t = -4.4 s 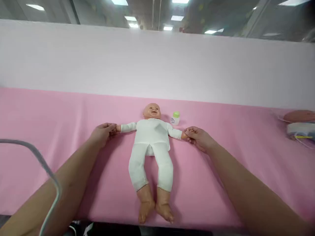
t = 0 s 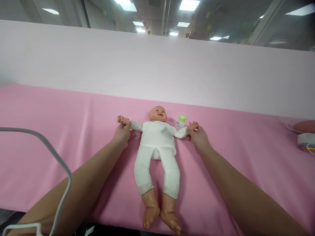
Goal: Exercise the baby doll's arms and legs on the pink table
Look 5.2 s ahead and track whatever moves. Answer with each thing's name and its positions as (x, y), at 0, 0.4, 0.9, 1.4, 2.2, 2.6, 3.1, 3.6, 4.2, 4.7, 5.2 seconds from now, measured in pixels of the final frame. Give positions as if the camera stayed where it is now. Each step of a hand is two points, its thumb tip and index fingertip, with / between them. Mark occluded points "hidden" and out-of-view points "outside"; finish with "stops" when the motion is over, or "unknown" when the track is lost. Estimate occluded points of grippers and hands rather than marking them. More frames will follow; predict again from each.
left hand: (131, 122)/(131, 122) (145, 135)/(148, 126) (142, 130)/(142, 124) (129, 120)/(129, 122) (147, 137)/(151, 132) (140, 127)/(140, 123) (128, 122)/(128, 123) (149, 135)/(150, 127) unknown
right hand: (187, 129)/(190, 125) (174, 142)/(167, 136) (175, 136)/(175, 128) (189, 128)/(192, 124) (170, 142)/(164, 142) (182, 129)/(184, 122) (187, 129)/(190, 126) (173, 142)/(167, 137) (181, 130)/(184, 123) (187, 128)/(190, 124) (175, 142)/(167, 135)

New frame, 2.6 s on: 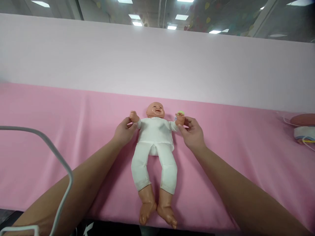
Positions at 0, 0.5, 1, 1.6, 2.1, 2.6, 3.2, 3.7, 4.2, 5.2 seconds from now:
left hand: (137, 124)/(138, 120) (125, 119)/(125, 120) (146, 132)/(147, 124) unknown
right hand: (179, 125)/(182, 118) (185, 125)/(188, 122) (171, 139)/(164, 133) (178, 127)/(182, 119) (185, 125)/(188, 120) (173, 138)/(165, 131) (172, 137)/(167, 129) (186, 126)/(187, 123) (174, 135)/(166, 129) (182, 126)/(184, 117)

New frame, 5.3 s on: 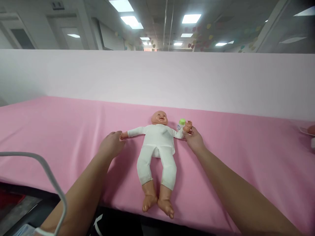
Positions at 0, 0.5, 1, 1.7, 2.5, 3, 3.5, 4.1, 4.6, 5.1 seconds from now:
left hand: (124, 141)/(124, 136) (135, 212)/(151, 195) (135, 194)/(142, 181) (122, 168)/(119, 161) (154, 139)/(153, 136) (144, 164)/(144, 157) (133, 196)/(136, 182) (152, 149)/(152, 139) (148, 146)/(147, 137) (125, 185)/(127, 169)
right hand: (184, 131)/(187, 124) (183, 132)/(186, 123) (183, 131)/(185, 123) (182, 131)/(185, 126) (170, 140)/(165, 134) (182, 129)/(186, 125) (189, 129)/(191, 128) (171, 141)/(164, 136) (171, 138)/(168, 134) (188, 129)/(189, 129)

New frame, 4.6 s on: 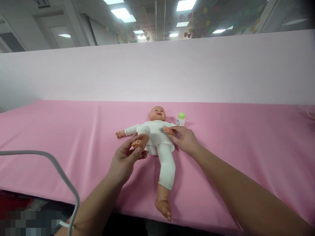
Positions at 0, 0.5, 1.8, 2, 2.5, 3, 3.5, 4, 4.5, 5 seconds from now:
left hand: (143, 146)/(143, 136) (121, 189)/(123, 171) (146, 159)/(147, 146) (131, 180)/(134, 162) (131, 217)/(135, 192) (143, 179)/(144, 160) (147, 167)/(150, 153) (132, 211)/(136, 189) (139, 188)/(142, 169) (153, 163)/(155, 150)
right hand: (169, 134)/(167, 130) (187, 124)/(189, 123) (170, 133)/(167, 126) (182, 124)/(184, 119) (192, 122)/(193, 125) (165, 138)/(162, 135) (166, 137)/(163, 134) (188, 123)/(190, 129) (173, 129)/(174, 126) (167, 139)/(162, 135)

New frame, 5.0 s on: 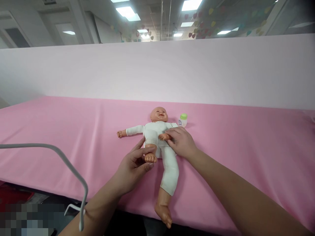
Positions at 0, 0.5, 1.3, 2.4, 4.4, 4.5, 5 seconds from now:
left hand: (156, 162)/(158, 149) (143, 205)/(147, 185) (151, 174)/(152, 159) (136, 213)/(141, 193) (133, 183)/(133, 162) (130, 163)/(129, 151) (125, 135)/(122, 135)
right hand: (168, 139)/(164, 135) (185, 125)/(187, 127) (170, 134)/(168, 130) (194, 126)/(199, 125) unknown

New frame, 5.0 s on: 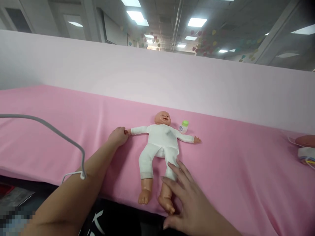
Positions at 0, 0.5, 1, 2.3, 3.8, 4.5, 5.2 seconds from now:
left hand: (129, 134)/(126, 134) (132, 129)/(129, 127) (152, 122)/(151, 119) (134, 121)/(134, 122) (152, 124)/(152, 123) (139, 119)/(139, 117) (161, 138)/(166, 133)
right hand: (165, 219)/(163, 178) (176, 202)/(178, 182) (189, 174)/(189, 156) (178, 203)/(176, 186) (177, 171)/(178, 157) (174, 201)/(172, 184) (171, 156)/(170, 146)

